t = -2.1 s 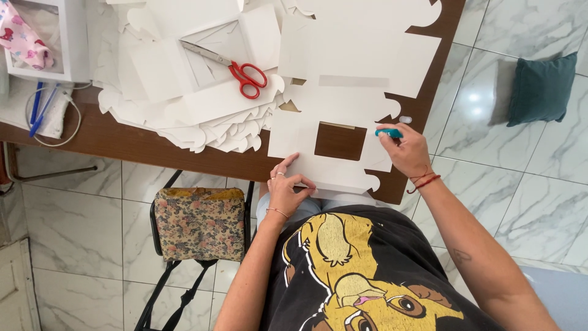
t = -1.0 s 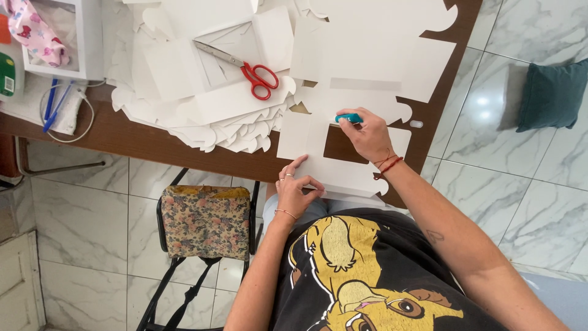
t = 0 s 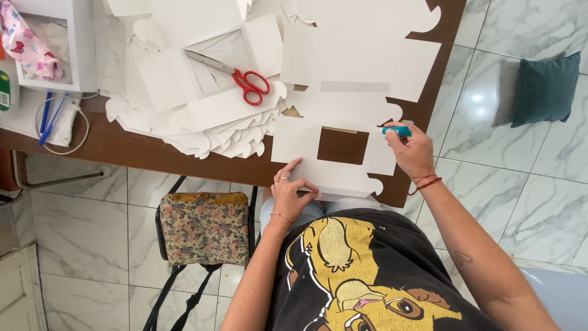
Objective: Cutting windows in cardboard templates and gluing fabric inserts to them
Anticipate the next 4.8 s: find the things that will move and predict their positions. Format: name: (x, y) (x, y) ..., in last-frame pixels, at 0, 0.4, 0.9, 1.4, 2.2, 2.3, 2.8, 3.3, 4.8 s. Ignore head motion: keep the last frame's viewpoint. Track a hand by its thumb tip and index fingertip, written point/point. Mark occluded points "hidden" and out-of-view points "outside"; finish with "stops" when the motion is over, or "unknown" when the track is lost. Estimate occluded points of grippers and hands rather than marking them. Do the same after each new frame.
small teal glue tube: (396, 131) (426, 139) (426, 104) stops
clear plastic window film: (342, 195) (343, 195) (342, 195) (343, 166) (344, 147) (344, 146) (343, 144) (344, 144) (348, 146)
left hand: (316, 195)/(316, 189) (319, 195)/(318, 189) (319, 193)/(318, 187) (326, 179)/(319, 173) (321, 151)/(314, 146) (321, 151)/(312, 145) (320, 150)/(306, 145) (319, 151)/(306, 145) (327, 163)/(341, 132)
right hand: (390, 131)/(386, 125) (420, 146)/(433, 133) (423, 99)/(433, 94) (422, 142)/(402, 142) (371, 151)/(375, 148) (372, 152)/(375, 149) (371, 151)/(376, 149) (370, 151)/(375, 149) (361, 165)/(367, 130)

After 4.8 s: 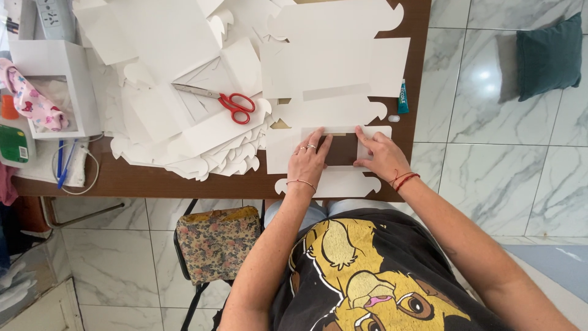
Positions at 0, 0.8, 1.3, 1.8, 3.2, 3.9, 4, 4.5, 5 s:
left hand: (322, 168)/(329, 136) (331, 174)/(328, 135) (307, 170)/(322, 142) (308, 162)/(321, 139) (312, 154)/(314, 131) (316, 182)/(309, 161) (315, 180)/(308, 160) (321, 166)/(310, 142) (277, 158)/(274, 146)
right hand: (354, 165)/(354, 130) (354, 168)/(356, 129) (357, 169)/(356, 130) (332, 159)/(330, 140) (348, 165)/(356, 133) (386, 156)/(388, 144) (384, 159)/(386, 144) (389, 150)/(396, 137) (391, 143)/(399, 136)

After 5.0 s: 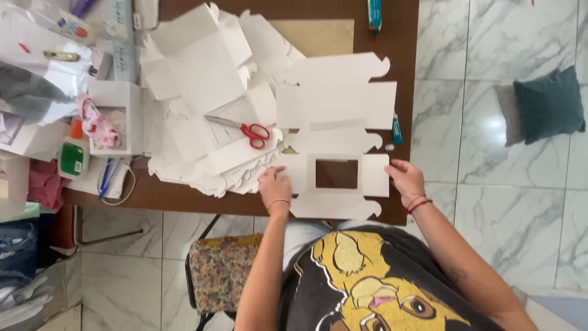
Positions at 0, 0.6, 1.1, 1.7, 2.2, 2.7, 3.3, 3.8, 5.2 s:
flat white cardboard template with window: (336, 131) (334, 132) (326, 123) (297, 115) (281, 77) outside outside outside outside
clear plastic window film: (336, 174) (333, 175) (323, 175) (304, 168) (296, 127) (293, 8) (330, 10) outside outside
teal glue carton: (374, 15) (374, 15) (374, 15) (374, 15) (374, 15) (374, 15) outside (394, 17) (346, 84)
left hand: (285, 178)/(283, 168) (283, 176)/(278, 176) (266, 180)/(261, 171) (237, 186)/(234, 178) (225, 143)/(221, 138) (252, 46)/(243, 50) (307, 62)/(307, 67) (362, 50)/(362, 61) (289, 29)/(267, 6)
right hand: (386, 167)/(394, 162) (380, 171)/(384, 165) (372, 170)/(373, 166) (357, 155)/(355, 149) (359, 115)/(355, 108) (358, 15)/(364, 4) (393, 5)/outside (387, 13)/outside outside

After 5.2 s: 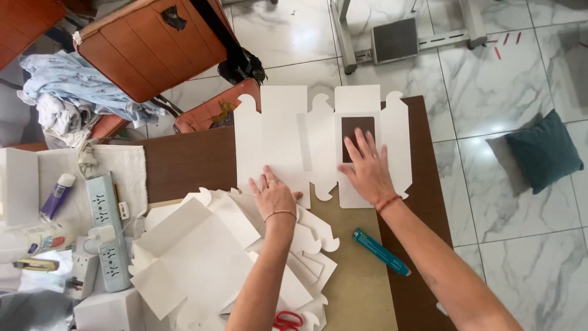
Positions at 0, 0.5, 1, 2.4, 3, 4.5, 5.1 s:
flat white cardboard template with window: (320, 145) (318, 143) (379, 206) stops
red-handled scissors: (279, 319) (279, 319) (279, 319) (287, 320) outside stops
creased white cardboard template with window: (216, 280) (216, 280) (216, 280) (231, 273) (246, 327) outside outside
clear plastic window film: hidden hidden hidden (262, 309) outside outside outside
left hand: (300, 195)/(271, 174) (300, 194)/(272, 179) (301, 199)/(274, 179) outside outside outside outside
right hand: (336, 167)/(345, 139) (328, 149)/(339, 121) (342, 143)/(349, 116) outside/(302, 322) outside outside (404, 330)/(398, 328)

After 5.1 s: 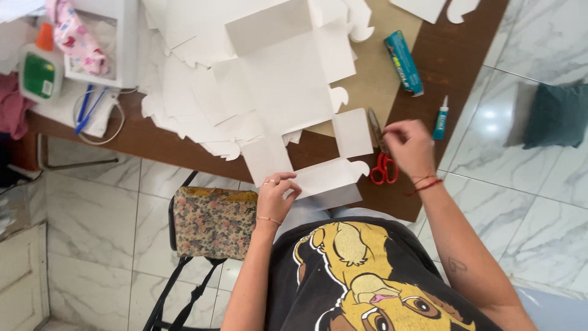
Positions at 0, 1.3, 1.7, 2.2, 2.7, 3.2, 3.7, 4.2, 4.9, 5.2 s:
small teal glue tube: (441, 120) (281, 144) (279, 150) (281, 152) (284, 162) (297, 173) (315, 170) (344, 163) (313, 170) (351, 147)
clear plastic window film: (329, 189) (324, 197) (325, 197) (322, 199) stops
right hand: (389, 134)/(386, 129) (279, 147)/(283, 141) (278, 151)/(282, 146) (279, 155)/(283, 148) (282, 165)/(285, 160) (295, 176)/(299, 170) (314, 171)/(318, 168) (342, 163)/(348, 160) (310, 172)/(313, 167) (348, 145)/(355, 147)

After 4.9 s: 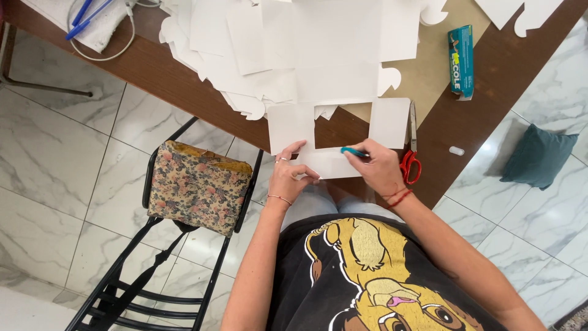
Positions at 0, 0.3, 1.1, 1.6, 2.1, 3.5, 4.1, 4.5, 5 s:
small teal glue tube: (354, 152) (399, 136) (395, 130) (394, 138) (341, 106) (410, 101) (452, 128) (440, 133) (445, 135)
clear plastic window film: (345, 188) (344, 188) (343, 187) (342, 188) (346, 189) (345, 189) (356, 174) (356, 159) (354, 141)
left hand: (317, 179)/(318, 176) (316, 179)/(318, 175) (317, 178)/(318, 175) (316, 178)/(318, 174) (315, 179)/(318, 174) (318, 179)/(320, 174) (326, 174)/(323, 169) (331, 161)/(326, 159) (328, 150)/(324, 145)
right hand: (347, 153)/(351, 149) (393, 134)/(400, 138) (389, 128)/(395, 133) (386, 136)/(393, 139) (336, 106)/(343, 106) (404, 97)/(410, 97) (448, 135)/(463, 132) (446, 131)/(449, 129) (382, 133)/(386, 128)

